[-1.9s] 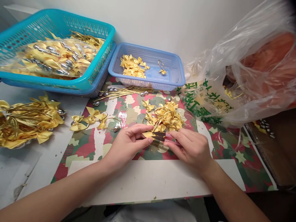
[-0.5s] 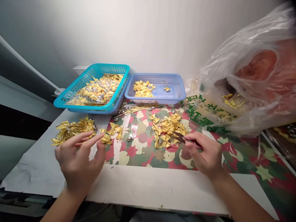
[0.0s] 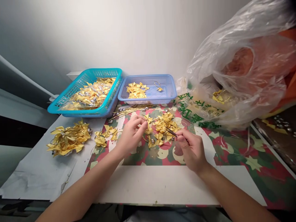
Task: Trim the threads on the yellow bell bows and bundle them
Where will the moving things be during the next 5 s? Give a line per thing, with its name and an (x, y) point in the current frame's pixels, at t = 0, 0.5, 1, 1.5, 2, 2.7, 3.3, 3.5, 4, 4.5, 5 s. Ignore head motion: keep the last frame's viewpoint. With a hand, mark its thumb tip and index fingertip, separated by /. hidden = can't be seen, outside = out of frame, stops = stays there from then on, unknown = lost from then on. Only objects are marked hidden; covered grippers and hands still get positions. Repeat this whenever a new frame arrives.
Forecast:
thread snips: (174, 134) (179, 133) (176, 136) (176, 135) (184, 133) (169, 143) (168, 142) (167, 142) stops
yellow bell bow: (149, 131) (156, 142) (158, 144) (156, 148) (159, 143) (154, 140) stops
left hand: (147, 121)/(147, 131) (153, 135)/(157, 133) (154, 135)/(163, 128) (156, 140)/(163, 129) (158, 145)/(161, 139) (155, 141)/(150, 139) (154, 139)/(148, 139) (154, 140)/(148, 140) stops
right hand: (178, 135)/(178, 145) (162, 143)/(173, 146) (158, 147)/(172, 147) (159, 144)/(173, 146) (165, 140)/(178, 145) (163, 146)/(172, 148) (163, 145)/(173, 148) (163, 145)/(173, 149) (163, 145)/(171, 149) stops

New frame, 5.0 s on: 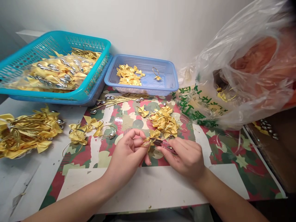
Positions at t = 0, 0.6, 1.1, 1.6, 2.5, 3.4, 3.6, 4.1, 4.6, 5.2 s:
thread snips: (164, 144) (163, 144) (163, 144) (171, 140) (165, 142) (176, 136) (177, 131) (178, 135) (183, 134) (178, 137)
yellow bell bow: (152, 138) (152, 138) (152, 137) (153, 138) (153, 137) (155, 136) (155, 137) (142, 148) stops
small bunch of yellow bell bows: (86, 130) (86, 130) (86, 130) (86, 130) (86, 130) (86, 130) (86, 130) (86, 130) (79, 146) (89, 136)
left hand: (152, 141)/(144, 141) (151, 142)/(144, 141) (150, 141)/(145, 139) (151, 140)/(147, 134) (155, 140)/(151, 151) (152, 143)/(149, 148) (150, 147)/(138, 163) (65, 166)/(62, 177) (65, 149)/(73, 147) (90, 127)/(88, 131)
right hand: (160, 147)/(167, 150) (159, 147)/(167, 150) (160, 147)/(168, 152) (172, 141)/(179, 152) (166, 144)/(175, 153) (175, 136)/(180, 147) (179, 133)/(182, 144) (177, 137)/(180, 144) (177, 135)/(177, 138) (175, 138)/(178, 143)

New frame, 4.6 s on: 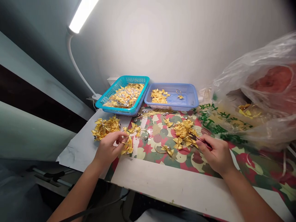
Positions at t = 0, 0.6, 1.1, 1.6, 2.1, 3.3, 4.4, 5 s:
thread snips: (203, 141) (198, 143) (193, 142) (194, 144) (192, 144) (195, 145) (199, 139) (183, 148)
yellow bell bow: (167, 150) (167, 150) (167, 150) (167, 150) (167, 150) (167, 150) (177, 143) (173, 145)
small bunch of yellow bell bows: (129, 139) (134, 134) (137, 130) (137, 151) (137, 140) (128, 127) (130, 124) (130, 124)
left hand: (125, 138)/(127, 139) (136, 129)/(134, 131) (138, 125)/(137, 121) (141, 146)/(149, 143) (130, 133)/(130, 135) (122, 127)/(123, 125) (177, 141)/(175, 139) (174, 138)/(171, 142)
right hand: (196, 141)/(198, 145) (194, 142)/(198, 150) (192, 144)/(197, 152) (192, 144)/(198, 153) (192, 145)/(198, 154) (191, 144)/(197, 152) (183, 145)/(195, 149) (182, 149)/(192, 157)

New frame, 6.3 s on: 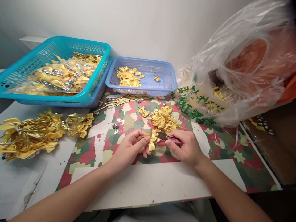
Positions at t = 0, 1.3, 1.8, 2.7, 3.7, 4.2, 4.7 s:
thread snips: (168, 137) (160, 145) (171, 142) (171, 144) (177, 136) (175, 133) (185, 129)
yellow bell bow: (152, 141) (150, 145) (155, 151) (129, 132) hidden hidden (145, 138)
yellow bell bow: (144, 112) (144, 112) (144, 112) (144, 112) (136, 125) (153, 134) (161, 140)
left hand: (151, 136)/(148, 142) (150, 137)/(142, 141) (154, 145)/(149, 147) (140, 115)/(131, 105) (137, 114)/(131, 127) (154, 135)/(145, 150) (143, 132)/(152, 121)
right hand: (165, 140)/(178, 147) (159, 149)/(170, 152) (157, 151)/(167, 150) (157, 146)/(162, 149) (160, 140)/(164, 139) (155, 141)/(171, 144) (166, 132)/(179, 141)

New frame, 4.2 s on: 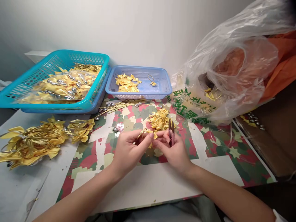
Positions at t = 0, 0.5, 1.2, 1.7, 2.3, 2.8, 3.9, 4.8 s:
thread snips: (172, 132) (181, 128) (166, 140) (161, 143) (160, 142) (168, 135) (163, 140) (161, 142)
yellow bell bow: (151, 135) (160, 140) (149, 137) (151, 138) stops
left hand: (152, 135)/(144, 150) (141, 133)/(149, 123) (152, 141)/(146, 132) (154, 142)/(145, 133) (153, 143)/(146, 133) (152, 142)/(147, 134) (154, 146)/(151, 144) (156, 145)/(149, 143)
right hand: (153, 140)/(168, 144) (163, 132)/(176, 140) (165, 142)/(177, 146) (159, 148)/(171, 148) (159, 147)/(170, 147) (167, 139)/(176, 144) (162, 141)/(174, 148) (162, 141)/(175, 149)

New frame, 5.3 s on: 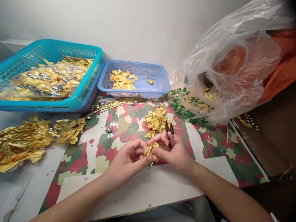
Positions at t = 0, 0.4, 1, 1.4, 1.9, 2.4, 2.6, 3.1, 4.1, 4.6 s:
thread snips: (170, 134) (171, 133) (180, 131) (181, 137) (186, 128) (177, 133) (175, 134) (156, 150) (155, 144) (155, 144)
yellow bell bow: (151, 152) (151, 151) (144, 146) (133, 144) (143, 139) hidden hidden hidden hidden hidden
yellow bell bow: hidden hidden (153, 137) (159, 137) (159, 152) (157, 165) (156, 167) (142, 140) stops
left hand: (155, 154)/(145, 156) (147, 140)/(142, 160) (149, 146)/(142, 148) (135, 140)/(123, 147) (145, 148)/(144, 123) (154, 154)/(155, 131) (156, 160)/(160, 137) (142, 140)/(138, 134) (146, 146)/(141, 143) (146, 146)/(140, 144)
right hand: (152, 149)/(168, 145) (152, 149)/(170, 145) (162, 135)/(170, 137) (163, 134)/(173, 140) (162, 140)/(177, 140) (157, 153)/(171, 147) (155, 150)/(171, 145) (151, 156)/(161, 160) (154, 146)/(163, 155) (153, 146)/(163, 155)

